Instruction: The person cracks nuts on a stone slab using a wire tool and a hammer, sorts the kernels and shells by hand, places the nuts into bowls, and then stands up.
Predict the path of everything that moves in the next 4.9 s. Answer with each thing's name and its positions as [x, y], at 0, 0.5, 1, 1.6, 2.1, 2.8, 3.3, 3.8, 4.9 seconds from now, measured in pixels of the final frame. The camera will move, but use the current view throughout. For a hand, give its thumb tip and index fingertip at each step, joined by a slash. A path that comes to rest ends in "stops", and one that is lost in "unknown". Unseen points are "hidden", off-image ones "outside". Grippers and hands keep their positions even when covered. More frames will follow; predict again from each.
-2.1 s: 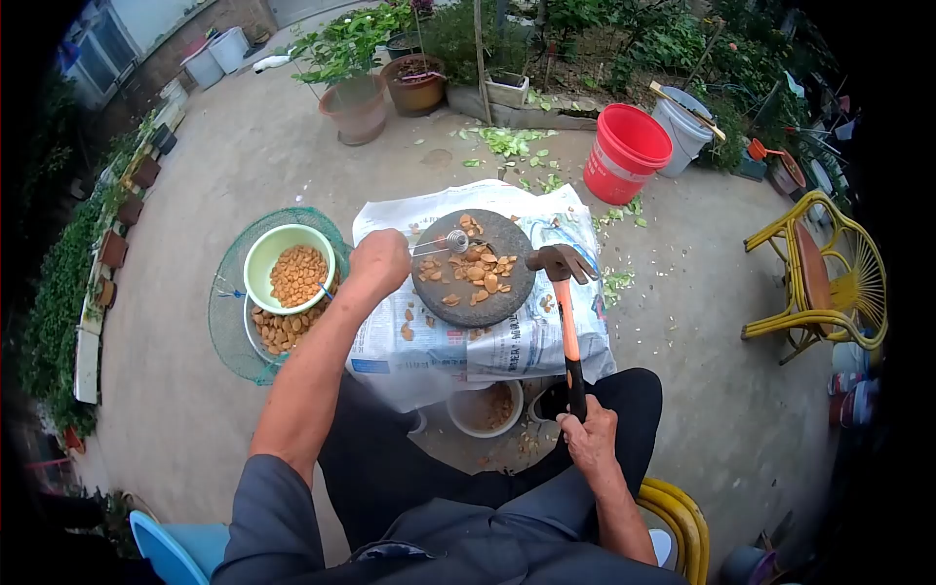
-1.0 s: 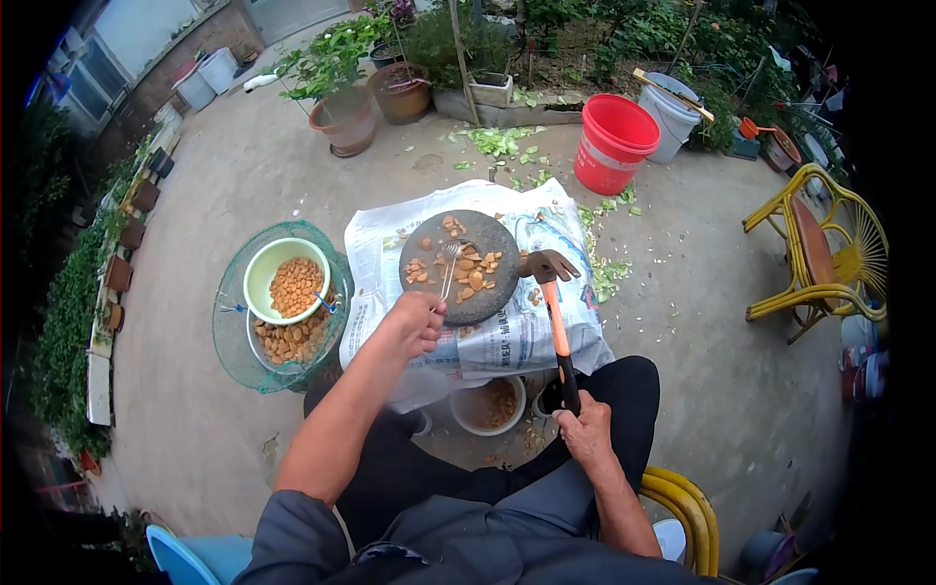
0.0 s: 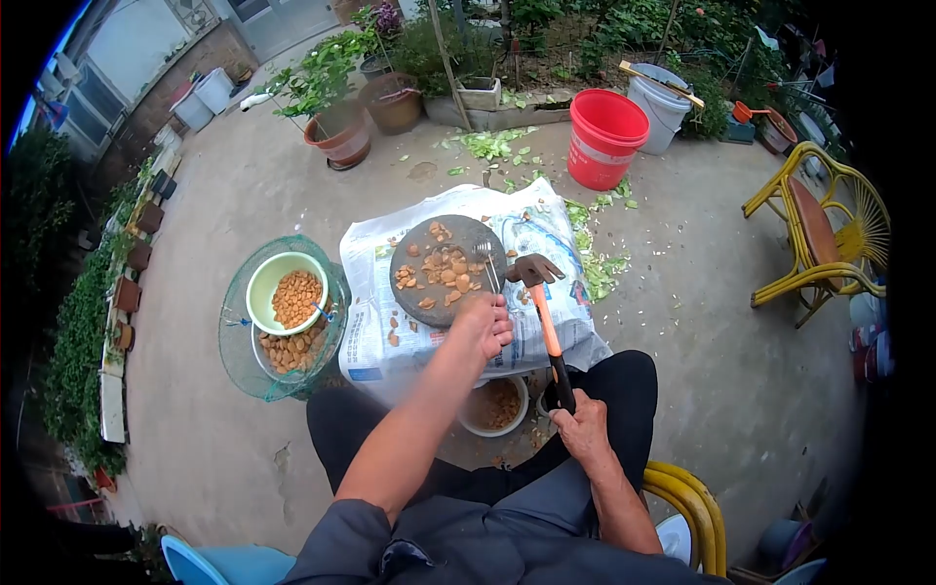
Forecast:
claw hammer with orange and black handle: [548, 326] [555, 324] [540, 297] [539, 306] [525, 314] [538, 307] [537, 305] [499, 293] [433, 284]
wire tool with coiled head: [490, 269] [492, 271] [490, 277] [485, 285] [482, 286] [479, 287] [473, 296] [392, 281] [352, 245]
left hand: [497, 297]/[498, 300] [491, 303]/[498, 304] [493, 310]/[498, 310] [488, 315]/[495, 311] [486, 318]/[493, 315] [482, 317]/[491, 309] [470, 333]/[483, 328] [386, 312]/[399, 313] [355, 268]/[363, 270]
right hand: [556, 409]/[566, 411] [559, 408]/[563, 404] [557, 378]/[563, 374] [552, 389]/[565, 384] [548, 393]/[562, 389] [552, 390]/[563, 384] [532, 363]/[535, 365] [529, 321]/[536, 309] [415, 223]/[416, 218]

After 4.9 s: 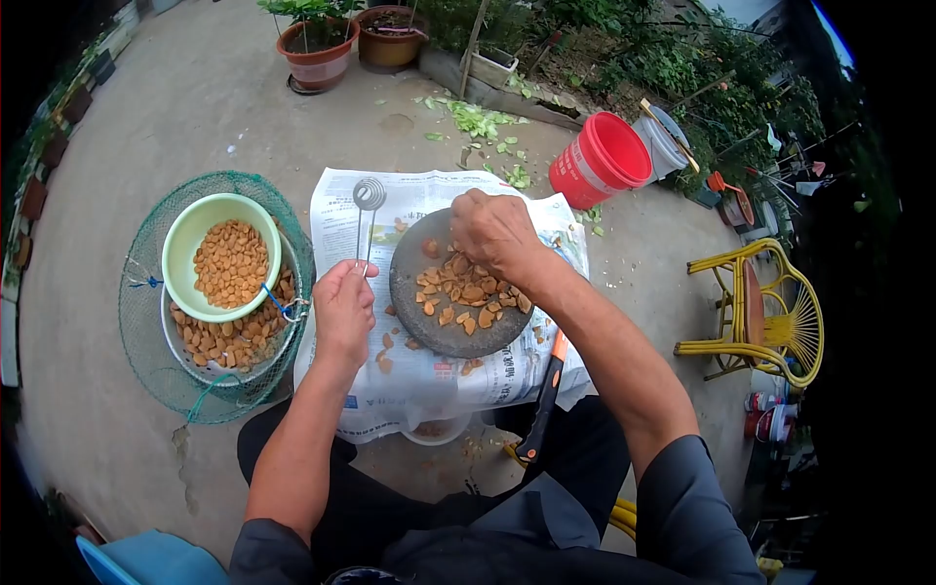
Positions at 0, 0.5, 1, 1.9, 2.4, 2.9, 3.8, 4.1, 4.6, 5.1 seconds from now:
wire tool with coiled head: [364, 228] [362, 230] [358, 243] [358, 241] [366, 232] [362, 247] [353, 247] stops
small cracked nut: hidden hidden hidden [436, 254] [431, 255] [414, 296] [411, 293] [405, 291] stops
left hand: [360, 265]/[374, 272] [359, 267]/[373, 274] [365, 281]/[371, 285] [361, 278]/[372, 281] [376, 275]/[382, 279] [404, 302]/[402, 294] [407, 298]/[398, 289] [405, 300]/[394, 294] [388, 291]/[391, 292] [398, 299]/[391, 295]
right hand: [464, 224]/[466, 217] [511, 272]/[505, 267] [502, 267]/[511, 265] [434, 251]/[439, 244] [441, 254]/[430, 252] [422, 290]/[410, 282] [421, 284]/[415, 269] [416, 280]/[411, 269] [414, 286]/[408, 272] [409, 286]/[408, 271]

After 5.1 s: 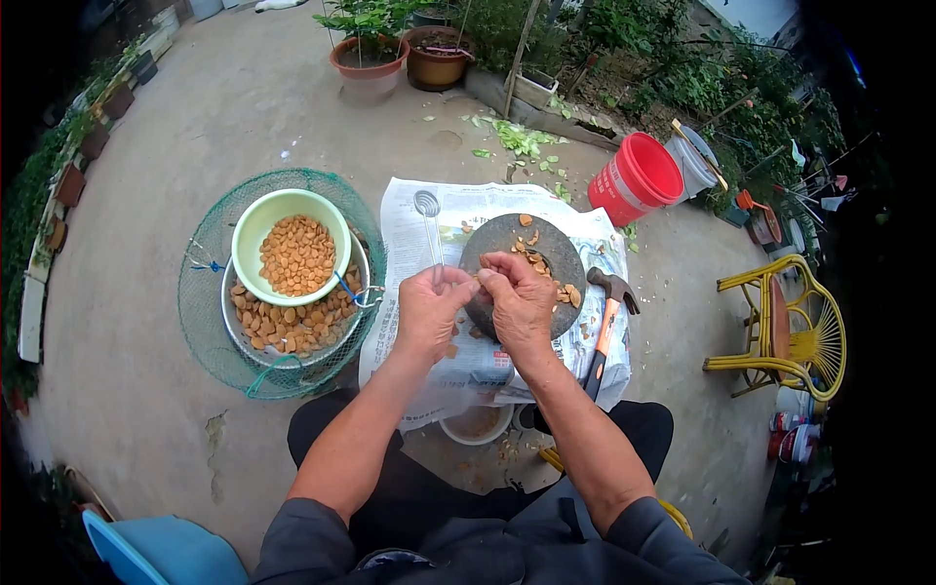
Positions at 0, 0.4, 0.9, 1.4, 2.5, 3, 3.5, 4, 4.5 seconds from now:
wire tool with coiled head: [433, 237] [396, 235] [309, 242] [284, 264] [311, 252] [316, 253] [344, 250] [303, 240] [393, 224]
small cracked nut: [477, 279] [440, 264] [353, 241] hidden hidden hidden hidden hidden hidden
left hand: [475, 283]/[469, 280] [434, 266]/[427, 266] [349, 244]/[342, 249] [301, 243]/[308, 253] [337, 243]/[342, 253] [343, 244]/[346, 254] [374, 250]/[379, 266] [341, 262]/[353, 274] [412, 260]/[411, 285]
right hand: [486, 272]/[484, 260] [521, 332]/[517, 316] [530, 393]/[528, 383] [502, 304]/[503, 300] [485, 291]/[482, 261] [472, 290]/[477, 271] [500, 268]/[509, 268] [354, 193]/[348, 193] [576, 312]/[574, 303]

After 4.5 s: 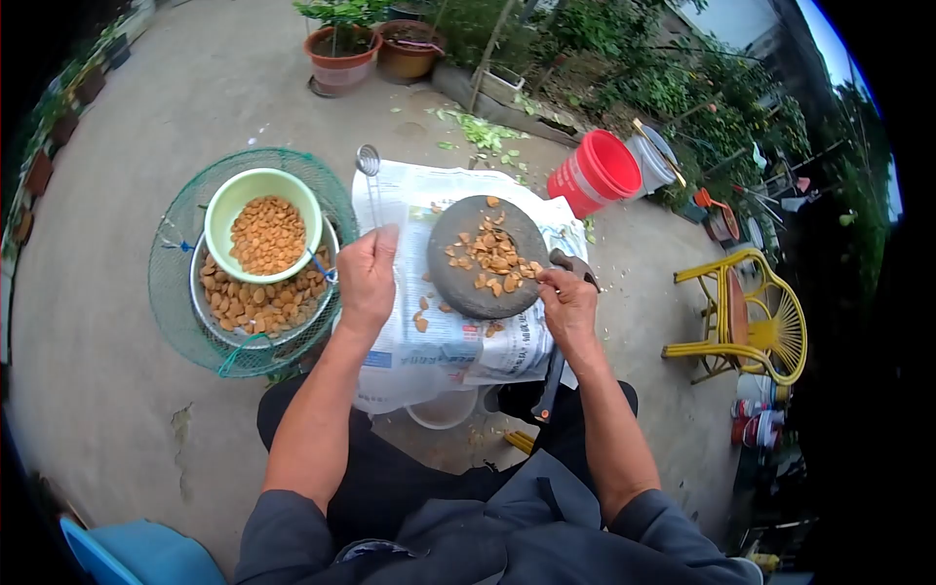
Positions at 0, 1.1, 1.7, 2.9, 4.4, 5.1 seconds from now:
wire tool with coiled head: [374, 195] [379, 197] [384, 200] [380, 199] [378, 200] [522, 353]
large cracked nut: [537, 269] [542, 271] [543, 272] hidden [595, 293] hidden
left hand: [392, 228]/[388, 255] [397, 227]/[391, 261] [396, 228]/[393, 264] [392, 227]/[391, 264] [396, 228]/[392, 259] [547, 444]/[541, 431]
right hand: [543, 284]/[541, 277] [543, 287]/[543, 282] [544, 281]/[544, 267] [534, 269]/[532, 270] [597, 289]/[590, 291] [575, 437]/[563, 439]

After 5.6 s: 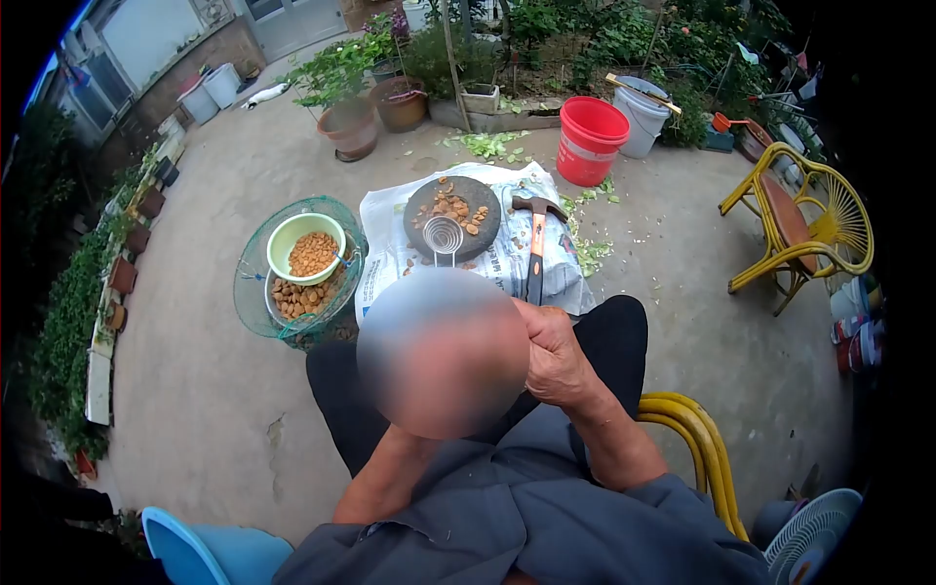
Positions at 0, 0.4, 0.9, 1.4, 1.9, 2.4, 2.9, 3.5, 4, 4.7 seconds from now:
claw hammer with orange and black handle: [537, 252] [537, 252] [537, 252] [537, 252] [537, 252] [538, 257] [538, 260] [538, 253] [545, 251] [515, 266]
wire tool with coiled head: [443, 256] [476, 267] [427, 286] [443, 297] [303, 249] [403, 257] [471, 236] [461, 249] [436, 238] [401, 293]
left hand: [472, 334]/[474, 351] [474, 342]/[475, 360] [461, 315]/[451, 336] [481, 335]/[477, 332] [333, 265]/[330, 267] [395, 263]/[405, 282] [460, 256]/[457, 265] [448, 266]/[452, 273] [431, 264]/[440, 271] [394, 309]/[406, 328]
right hand: [490, 338]/[487, 340] [502, 347]/[499, 346] [491, 299]/[486, 306] [480, 320]/[483, 326] [502, 334]/[507, 332] [527, 311]/[534, 313] [527, 311]/[525, 307] [539, 318]/[546, 315] [538, 324]/[541, 326] [495, 281]/[500, 275]

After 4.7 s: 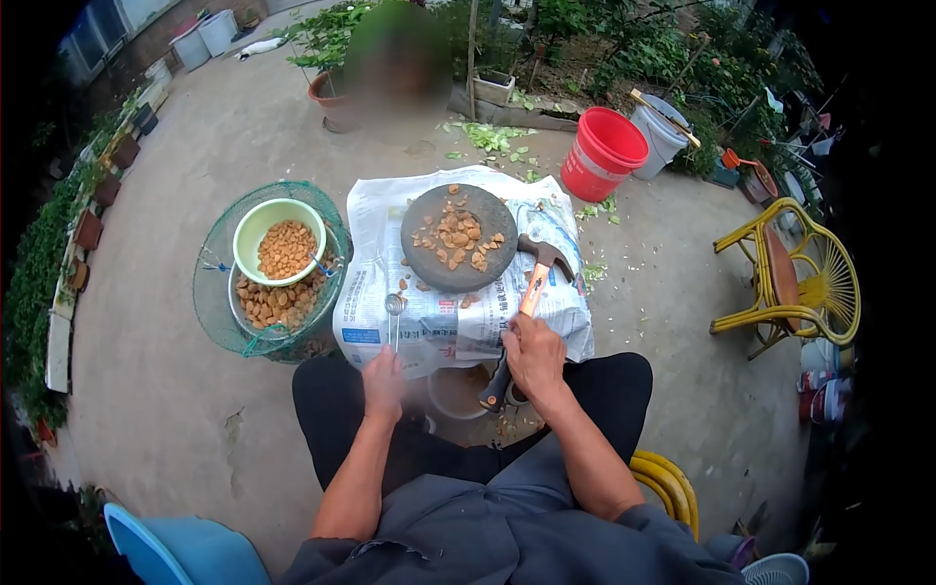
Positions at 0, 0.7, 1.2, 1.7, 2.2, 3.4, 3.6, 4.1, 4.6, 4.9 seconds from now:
wire tool with coiled head: [392, 326] [387, 325] [383, 324] [380, 325] [368, 330] [355, 264] [351, 273] [353, 275] [357, 275] [374, 282]
right hand: [508, 334]/[513, 325] [479, 261]/[476, 252] [470, 263]/[467, 256] [484, 249]/[487, 252] [333, 236]/[335, 225] [426, 201]/[437, 190] [412, 240]/[412, 223] [480, 276]/[478, 256] [473, 301]/[468, 283] [524, 320]/[527, 302]

